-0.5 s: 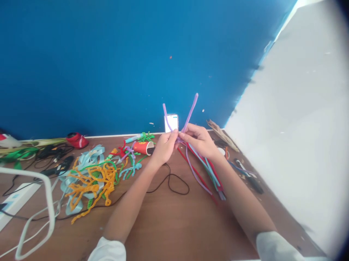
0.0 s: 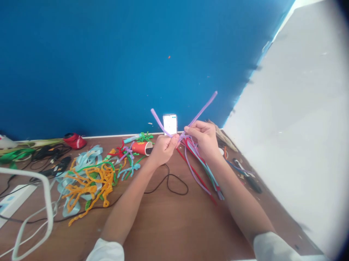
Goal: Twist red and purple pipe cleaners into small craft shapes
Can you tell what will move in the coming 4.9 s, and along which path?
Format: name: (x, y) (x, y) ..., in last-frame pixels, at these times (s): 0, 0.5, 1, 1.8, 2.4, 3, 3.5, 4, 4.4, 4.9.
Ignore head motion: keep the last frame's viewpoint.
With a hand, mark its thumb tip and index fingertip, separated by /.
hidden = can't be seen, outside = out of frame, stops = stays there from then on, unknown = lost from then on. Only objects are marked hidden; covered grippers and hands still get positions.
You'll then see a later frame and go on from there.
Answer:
left hand: (178, 135)/(173, 150) (174, 128)/(173, 142) (176, 130)/(174, 135) (183, 137)/(181, 136) (181, 137)/(180, 135) (174, 133)/(173, 130) (178, 133)/(182, 130) (180, 137)/(180, 142) (179, 134)/(179, 139) (178, 132)/(179, 141)
right hand: (184, 128)/(190, 135) (181, 129)/(181, 135) (178, 134)/(176, 139) (184, 131)/(182, 132) (182, 131)/(180, 130) (184, 131)/(182, 135) (186, 130)/(184, 134) (182, 132)/(181, 136) stops

